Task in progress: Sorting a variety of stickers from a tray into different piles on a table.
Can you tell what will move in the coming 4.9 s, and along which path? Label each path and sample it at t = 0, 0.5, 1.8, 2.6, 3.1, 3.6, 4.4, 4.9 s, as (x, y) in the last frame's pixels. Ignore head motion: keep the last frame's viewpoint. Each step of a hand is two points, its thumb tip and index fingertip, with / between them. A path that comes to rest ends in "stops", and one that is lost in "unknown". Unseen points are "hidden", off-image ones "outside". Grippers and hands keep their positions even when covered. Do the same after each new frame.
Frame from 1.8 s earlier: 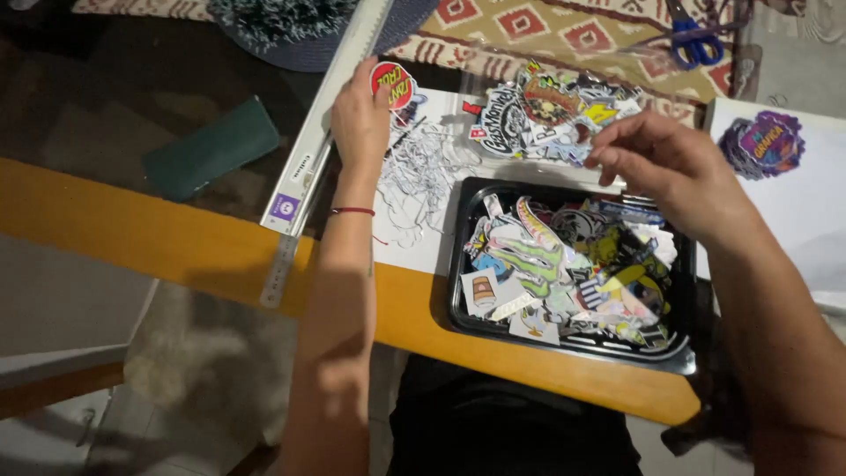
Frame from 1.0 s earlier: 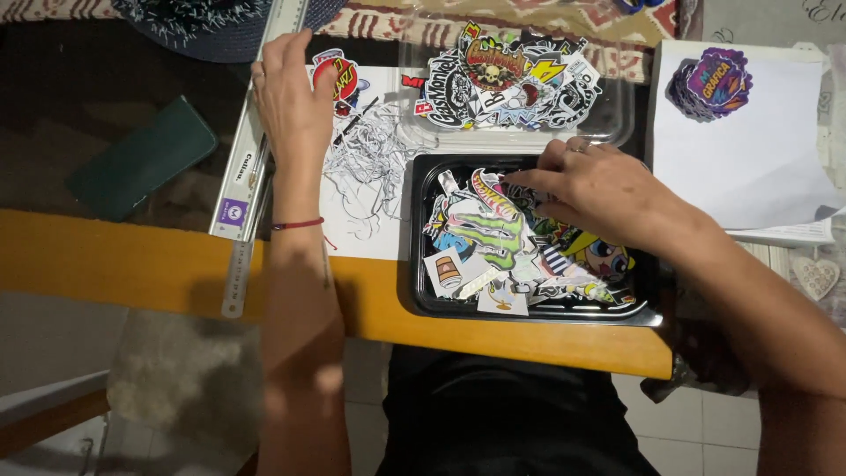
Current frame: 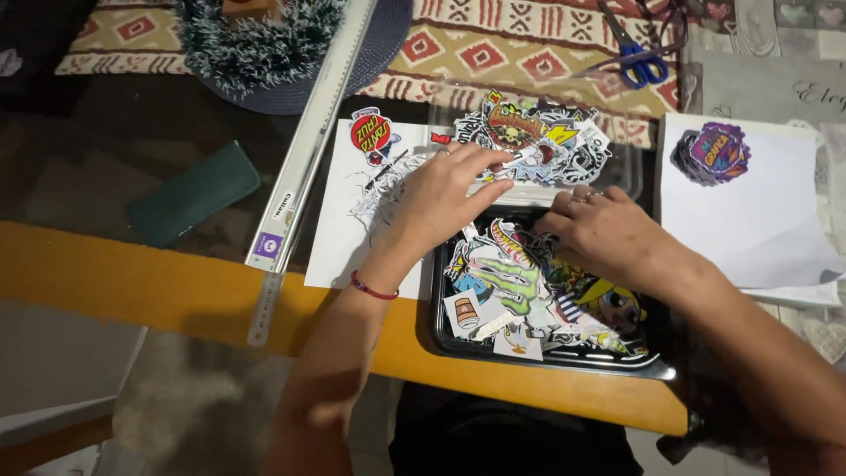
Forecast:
Daffy Duck sticker: hidden (554, 240) (518, 201) (383, 101) (383, 131) stops
round Jack Skellington sticker: (543, 235) (543, 235) (543, 235) (543, 235) (543, 235) (539, 208) (356, 125) (357, 132)
left hand: (508, 186)/(511, 160) (517, 193)/(519, 171) (504, 184)/(506, 193) (361, 101)/(369, 98) (336, 113)/(338, 101) (478, 153)/(481, 136) (359, 121)/(336, 99) (401, 161)/(410, 158)
right hand: (558, 254)/(548, 226) (560, 226)/(552, 221) (564, 198)/(550, 187) (562, 198)/(548, 190) (566, 199)/(557, 187) (545, 202)/(550, 194) (558, 194)/(556, 182) (570, 193)/(566, 180)

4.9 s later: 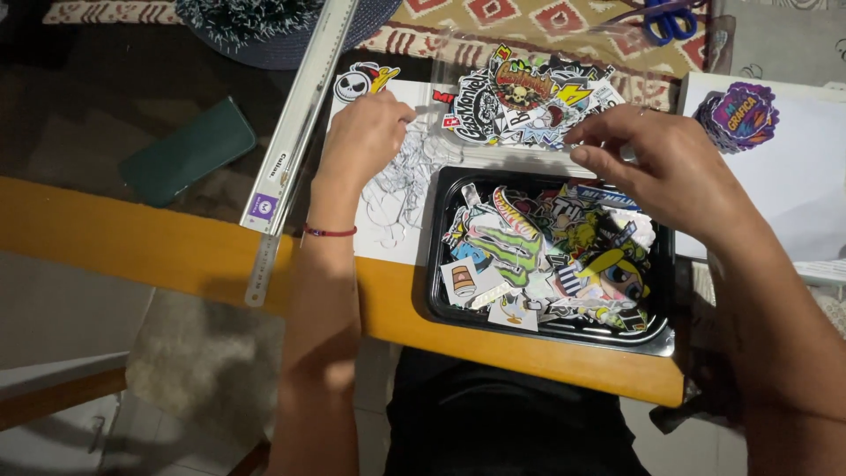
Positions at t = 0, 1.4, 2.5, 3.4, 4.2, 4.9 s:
green Monster claw sticker: (504, 251) (504, 251) (507, 251) (528, 138) (539, 118) (599, 100)
pink-eared bunny sticker: hidden hidden hidden (518, 206) (517, 194) (503, 168)
pink and blue cartoon sticker: hidden hidden hidden (496, 148) (490, 142) (469, 122)
left hand: (401, 121)/(411, 119) (497, 137)/(504, 131) (500, 140)/(507, 128) (518, 169)/(516, 164) (518, 155)/(516, 146) (496, 135)/(487, 134)
right hand: (577, 156)/(573, 143) (550, 251)/(521, 206) (529, 257)/(516, 230) (548, 149)/(560, 137) (556, 130)/(558, 129) (637, 99)/(617, 71)

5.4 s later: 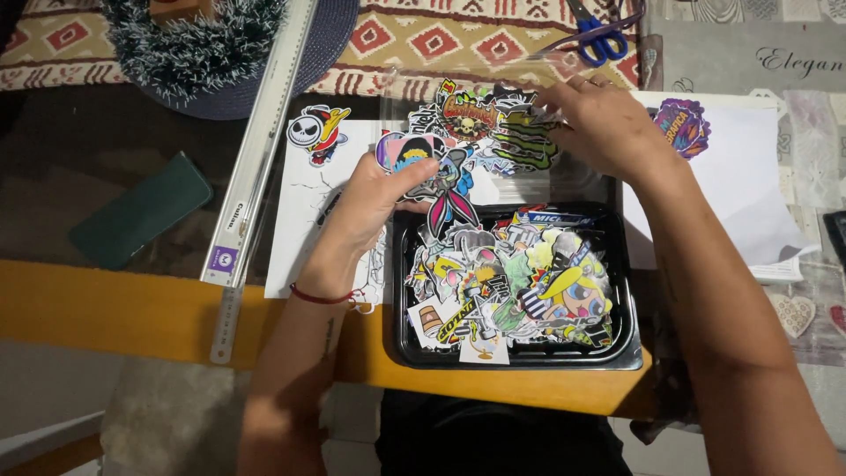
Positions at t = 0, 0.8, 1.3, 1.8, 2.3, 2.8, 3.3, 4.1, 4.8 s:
green Monster claw sticker: (525, 139) (518, 139) (508, 152) (510, 150) (511, 148) (512, 145) (512, 145) hidden hidden
pink-eared bunny sticker: (451, 193) (451, 188) (452, 188) (453, 184) (452, 184) (450, 190) (452, 189) (458, 152) (502, 120)
pink and blue cartoon sticker: (410, 153) (409, 150) (411, 148) (411, 147) (410, 147) (411, 151) (410, 151) (387, 142) (389, 140)
small orange-brown sticker: hidden hidden hidden hidden (486, 143) (525, 161) stops
left hand: (436, 163)/(427, 161) (433, 160)/(426, 153) (434, 159)/(426, 154) (435, 160)/(430, 157) (436, 157)/(429, 152) (438, 161)/(426, 165) (435, 161)/(428, 161) (416, 140)/(411, 136) (414, 138)/(411, 130)
right hand: (555, 135)/(542, 101) (537, 155)/(551, 127) (523, 139)/(529, 129) (481, 185)/(475, 144) (488, 167)/(492, 156) (558, 114)/(555, 103) (555, 130)/(552, 130) (492, 168)/(496, 186) (534, 129)/(539, 125)

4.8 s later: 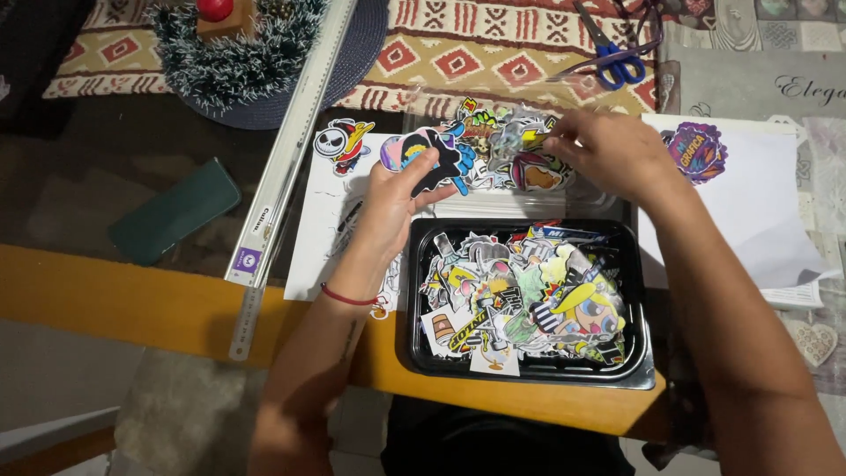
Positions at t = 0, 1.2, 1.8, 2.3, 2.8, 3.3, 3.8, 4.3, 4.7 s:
pink-eared bunny sticker: (518, 138) hidden hidden (498, 147) stops
blue screaming hand sticker: (456, 159) (515, 130) (520, 127) (539, 161) hidden hidden hidden hidden (538, 156)
purple alien sticker: hidden hidden hidden (403, 152) (480, 166) (484, 149) (489, 137) (416, 154) (348, 152)
black masked figure sticker: (436, 161) (440, 163) (443, 167) (443, 162) (454, 173) (442, 165) (436, 156) (279, 122) (306, 122)
pink and blue cartoon sticker: (410, 153) (413, 154) (416, 155) (417, 154) (434, 163) (419, 156) (409, 148) (242, 117) (272, 117)
left hand: (434, 152)/(430, 145) (436, 155)/(431, 147) (441, 157)/(430, 139) (435, 158)/(430, 152) (455, 162)/(449, 158) (442, 153)/(437, 150) (424, 147)/(423, 140) (257, 109)/(257, 90) (281, 111)/(278, 98)
right hand: (549, 147)/(555, 144) (550, 140)/(549, 151) (552, 136)/(556, 148) (552, 141)/(556, 128) (508, 170)/(508, 172) (530, 147)/(529, 156) (531, 142)/(532, 151) (457, 145)/(474, 160) (396, 118)/(406, 133)

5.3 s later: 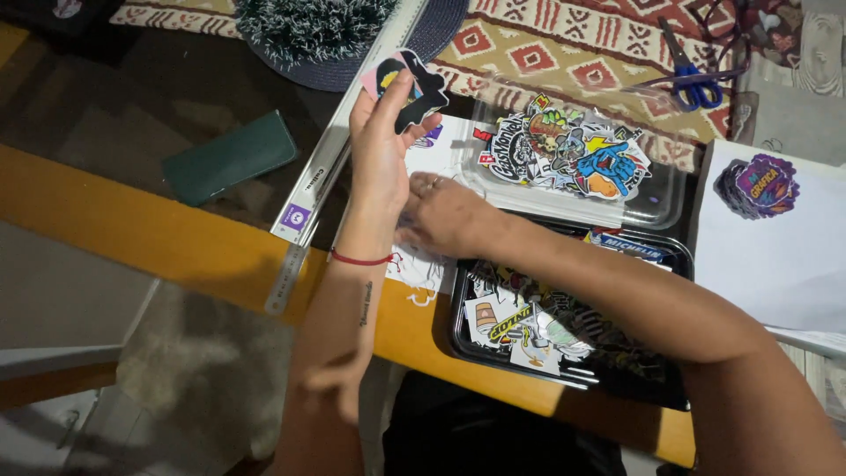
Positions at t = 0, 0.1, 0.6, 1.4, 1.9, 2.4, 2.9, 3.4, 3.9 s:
black masked figure sticker: (420, 90) (428, 92) (512, 129) (602, 131) (582, 147) (404, 108) stops
pink and blue cartoon sticker: (390, 79) (398, 81) (489, 119) (531, 134) (542, 151) (554, 171) stops
heap of white paper trimmings: (420, 258) (419, 273) (477, 241) stops
bunch of stickers with Thrasher logo: hidden hidden hidden hidden hidden hidden hidden (548, 282) (571, 215)
left hand: (405, 75)/(399, 73) (416, 79)/(401, 69) (503, 119)/(495, 103) (520, 138)/(529, 120) (566, 167)/(565, 145) (391, 114)/(386, 92) (446, 97)/(439, 68) (481, 99)/(490, 79) (522, 129)/(537, 120)
right hand: (393, 239)/(393, 206) (393, 253)/(394, 220) (546, 173)/(548, 164) (628, 142)/(618, 151) (602, 157)/(593, 161) (582, 218)/(578, 212) (541, 316)/(532, 263) (568, 287)/(558, 262) (605, 228)/(601, 223)

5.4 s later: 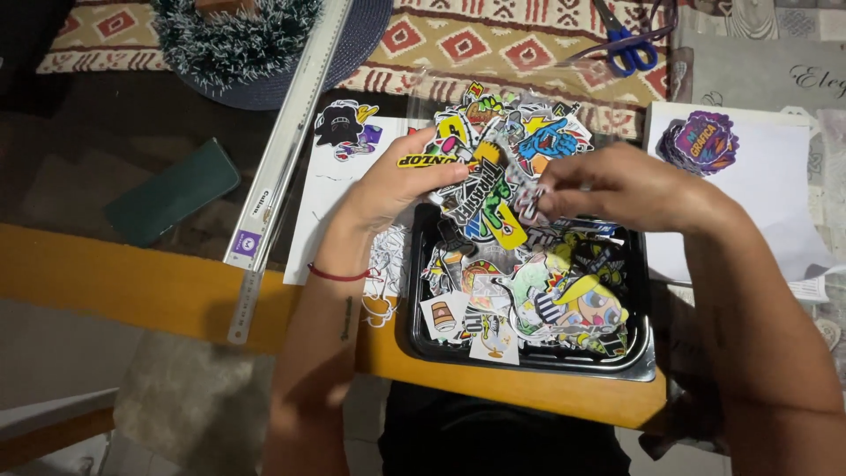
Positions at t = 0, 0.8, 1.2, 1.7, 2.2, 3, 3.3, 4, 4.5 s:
bunch of stickers with Thrasher logo: (473, 185) (464, 138) (447, 131) (440, 124) (453, 126) (438, 121) (374, 86) (345, 87) (438, 123)
yellow Dunlop strip sticker: (506, 227) (519, 154) (523, 121) (564, 129) (564, 129) (564, 129) (564, 129) (564, 129) hidden
white flame-head sticker: hidden hidden hidden hidden hidden (542, 107) (495, 120) (406, 132) (351, 140)
green Yoda sticker: (496, 202) (497, 145) (473, 125) (471, 119) (490, 116) (475, 108) (422, 71) (383, 58) (508, 105)
left hand: (465, 170)/(447, 126) (452, 138)/(439, 126) (434, 122)/(422, 114) (430, 122)/(387, 112) (437, 128)/(419, 118) (420, 122)/(399, 109) (359, 93)/(347, 82) (324, 89)/(294, 90) (430, 123)/(412, 112)
right hand: (544, 209)/(554, 220) (527, 165)/(528, 169) (568, 133)/(568, 146) (594, 109)/(623, 95) (517, 137)/(518, 142) (571, 103)/(565, 118) (529, 132)/(529, 127) (420, 68)/(417, 80) (535, 105)/(531, 111)

